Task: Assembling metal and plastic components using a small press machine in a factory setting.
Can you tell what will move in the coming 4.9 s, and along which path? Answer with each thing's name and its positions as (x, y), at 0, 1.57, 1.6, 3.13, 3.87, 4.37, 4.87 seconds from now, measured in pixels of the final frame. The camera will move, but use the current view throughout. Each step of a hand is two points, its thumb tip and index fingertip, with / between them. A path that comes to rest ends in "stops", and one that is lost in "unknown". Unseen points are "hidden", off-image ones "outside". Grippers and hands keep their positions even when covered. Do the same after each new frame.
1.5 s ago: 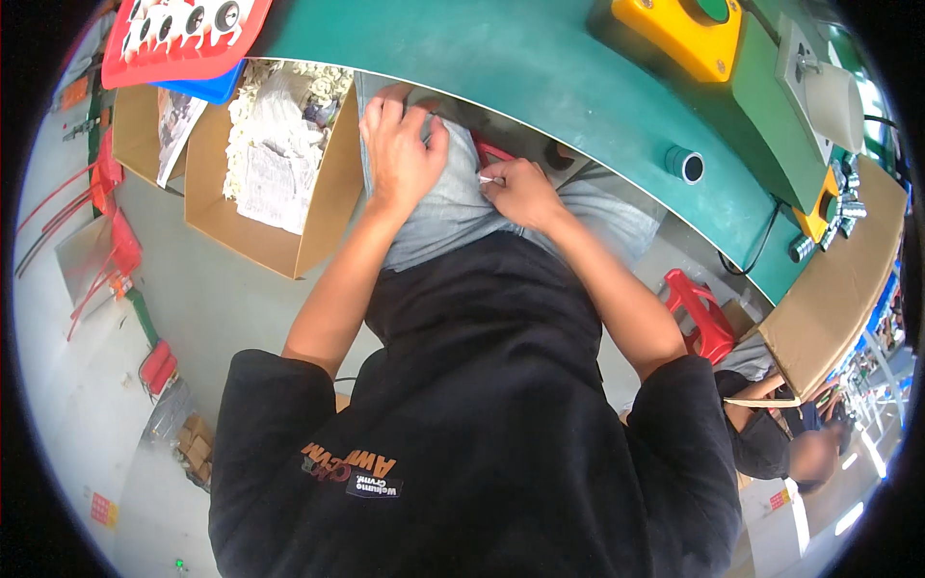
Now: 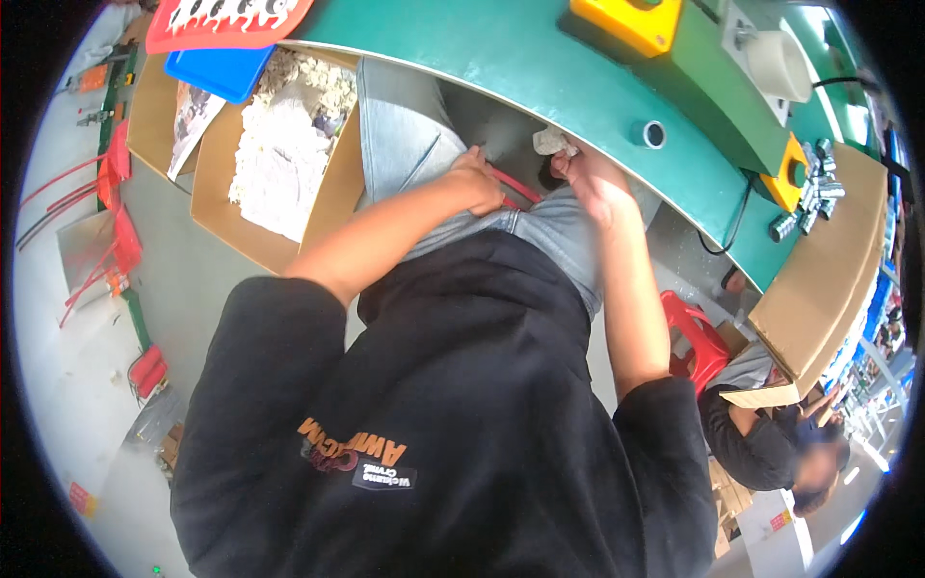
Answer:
red plastic stool: (515, 189) (455, 270) stops
crumpled paper scrap: (551, 142) (551, 188) (550, 187) (515, 181) hidden hidden hidden
left hand: (493, 200)/(487, 186) (502, 396)/(491, 403) (496, 388)/(485, 397) (442, 291)/(446, 292) (452, 335)/(443, 321) (503, 338)/(503, 321) (428, 311)/(413, 300)
right hand: (574, 123)/(563, 123) (545, 186)/(556, 192) (543, 186)/(556, 193) (512, 179)/(515, 183) unknown

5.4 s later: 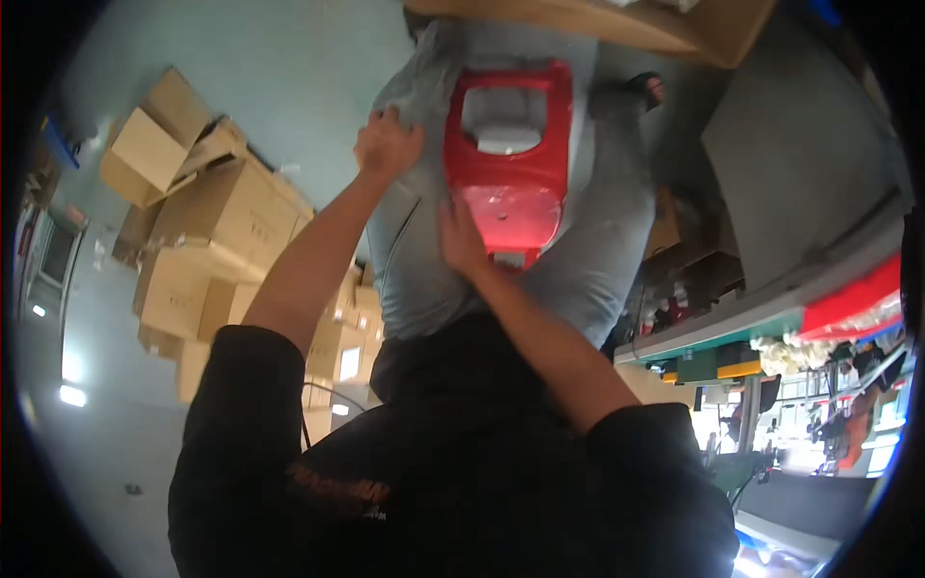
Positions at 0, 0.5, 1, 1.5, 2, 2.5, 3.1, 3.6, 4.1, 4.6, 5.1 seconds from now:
torn newspaper scrap: outside outside outside outside outside outside outside (511, 6) (556, 144) (493, 181) (485, 188)
left hand: (415, 128)/(391, 116) (405, 136)/(381, 118) (389, 157)/(340, 125) (477, 149)/(496, 124) (469, 183)/(492, 165) (530, 160)/(523, 135) outside (511, 20)/(521, 18) (537, 136)/(545, 116) (489, 78)/(491, 59) (480, 77)/(483, 60)
right hand: (436, 207)/(452, 182) (443, 193)/(459, 159) (425, 214)/(422, 165) (568, 142)/(592, 128) (622, 206)/(660, 204) (633, 217)/(664, 217) (627, 159)/(674, 156) (588, 30)/(595, 9) (582, 145)/(578, 126) (488, 197)/(493, 186) (486, 204)/(486, 192)

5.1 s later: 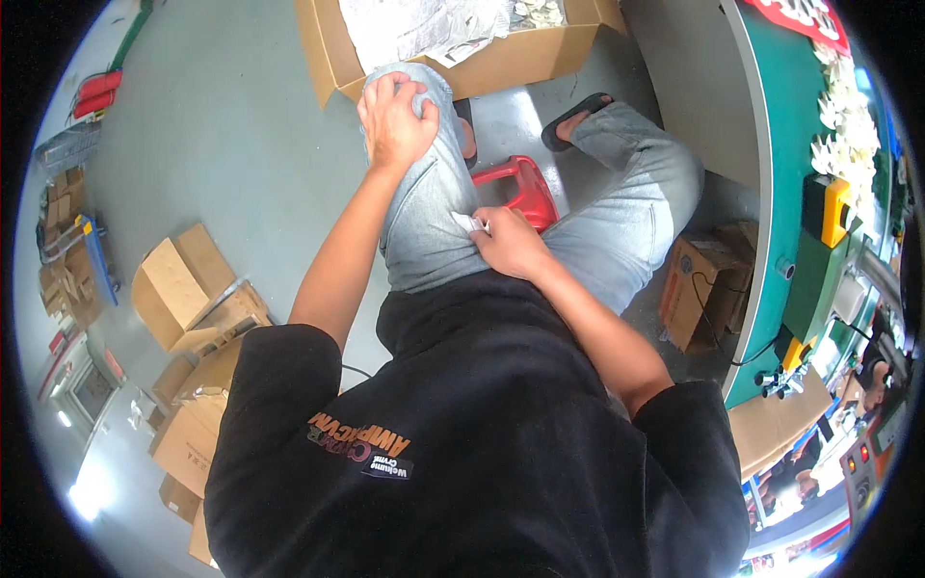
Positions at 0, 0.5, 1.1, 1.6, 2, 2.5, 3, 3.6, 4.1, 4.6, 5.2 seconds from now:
red plastic stool: (523, 191) (523, 191) (523, 191) (523, 191) (523, 191) (523, 191) (523, 191) hidden hidden (577, 201) (597, 208)
torn newspaper scrap: (470, 223) (504, 188) (519, 166) (498, 158) outside hidden hidden hidden hidden hidden hidden
clear plastic bag: (470, 20) (470, 20) (470, 20) (470, 20) (470, 20) (470, 20) outside outside stops
left hand: (424, 104)/(422, 90) (493, 197)/(509, 163) (518, 173)/(527, 156) (493, 157)/(488, 152) (429, 78)/(408, 59) (421, 69)/(412, 63) (426, 71)/(417, 67) (521, 98)/(519, 83) (609, 313)/(595, 312) (586, 252)/(585, 246) (664, 200)/(671, 198)
right hand: (473, 235)/(473, 229) (517, 175)/(510, 170) (528, 162)/(520, 153) (503, 151)/(496, 152) outside unknown

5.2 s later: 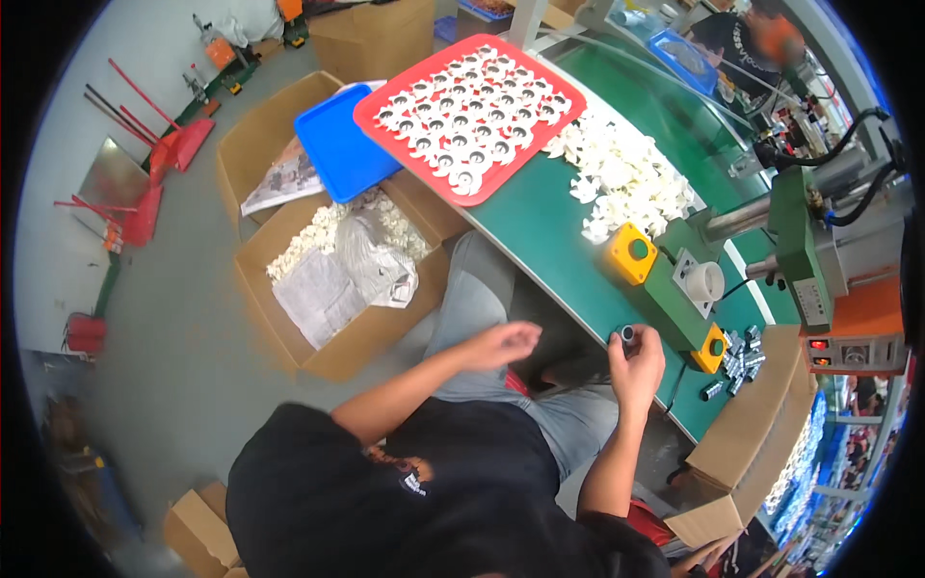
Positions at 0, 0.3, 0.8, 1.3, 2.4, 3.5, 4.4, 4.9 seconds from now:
left hand: (528, 353)/(537, 346) (481, 232)/(494, 216) (521, 134)/(525, 131) (467, 104)/(474, 103) (413, 105)/(410, 106) (328, 138)/(322, 132) (364, 288)/(363, 297) (371, 306)/(369, 312)
right hand: (616, 337)/(630, 335) (607, 339)/(625, 328) (607, 345)/(626, 330) (607, 350)/(623, 335) (608, 351)/(622, 338) (609, 349)/(626, 335) (600, 382)/(615, 384) (533, 358)/(487, 355)

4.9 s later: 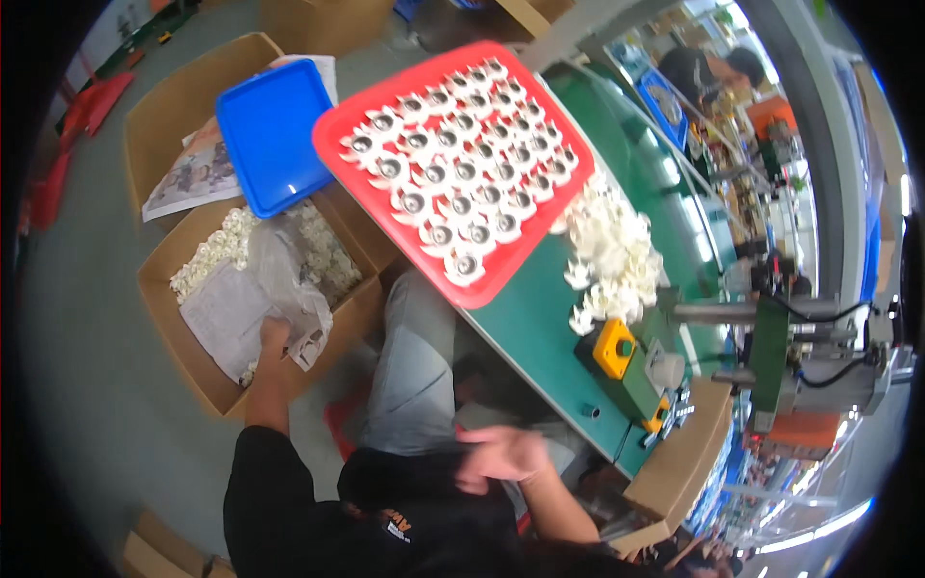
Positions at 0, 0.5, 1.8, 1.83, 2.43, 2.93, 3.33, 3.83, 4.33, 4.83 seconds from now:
newspaper sheet: (227, 318) (228, 311) (513, 183) (507, 181) (467, 172) (464, 151) (474, 154) (478, 154) (479, 147) (485, 150)
left hand: (284, 320)/(279, 325) (261, 298)/(264, 302) (488, 157)/(467, 121) (476, 153)/(451, 120) (401, 104)/(401, 79) (411, 74)/(413, 51) (435, 112)/(435, 88) (456, 143)/(455, 104) (466, 175)/(460, 120) (472, 169)/(469, 117)
right hand: (516, 444)/(464, 436) (454, 388)/(437, 409) (445, 391)/(429, 397) stops

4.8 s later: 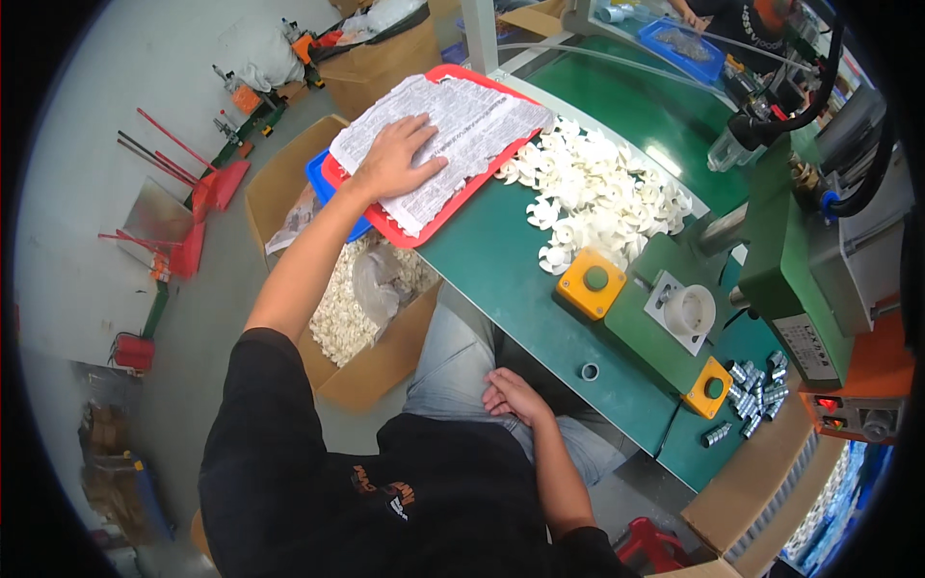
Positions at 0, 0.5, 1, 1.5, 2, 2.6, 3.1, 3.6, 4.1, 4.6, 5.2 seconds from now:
metal sleeve: (590, 371) (590, 371) (590, 371) (590, 371) (590, 371) (605, 377) (592, 370) (605, 377) (723, 310) (731, 296) (608, 394)
left hand: (440, 163)/(433, 129) (452, 158)/(451, 129) (616, 195)/(614, 153) (566, 216)/(585, 180) (568, 234)/(577, 208) (507, 434)/(510, 429) (536, 416)/(548, 420) (563, 365)/(567, 360) (501, 400)/(508, 404) (561, 365)/(584, 344) (579, 319)/(606, 283)
right hand: (490, 372)/(485, 382) (487, 374)/(483, 383) (487, 372)/(485, 381) (479, 373)/(480, 382) (517, 427)/(529, 406) (615, 382)/(630, 359) (605, 384)/(616, 365) (610, 390)/(631, 374) (707, 309)/(759, 295) (708, 294)/(762, 285) (602, 406)/(621, 395)

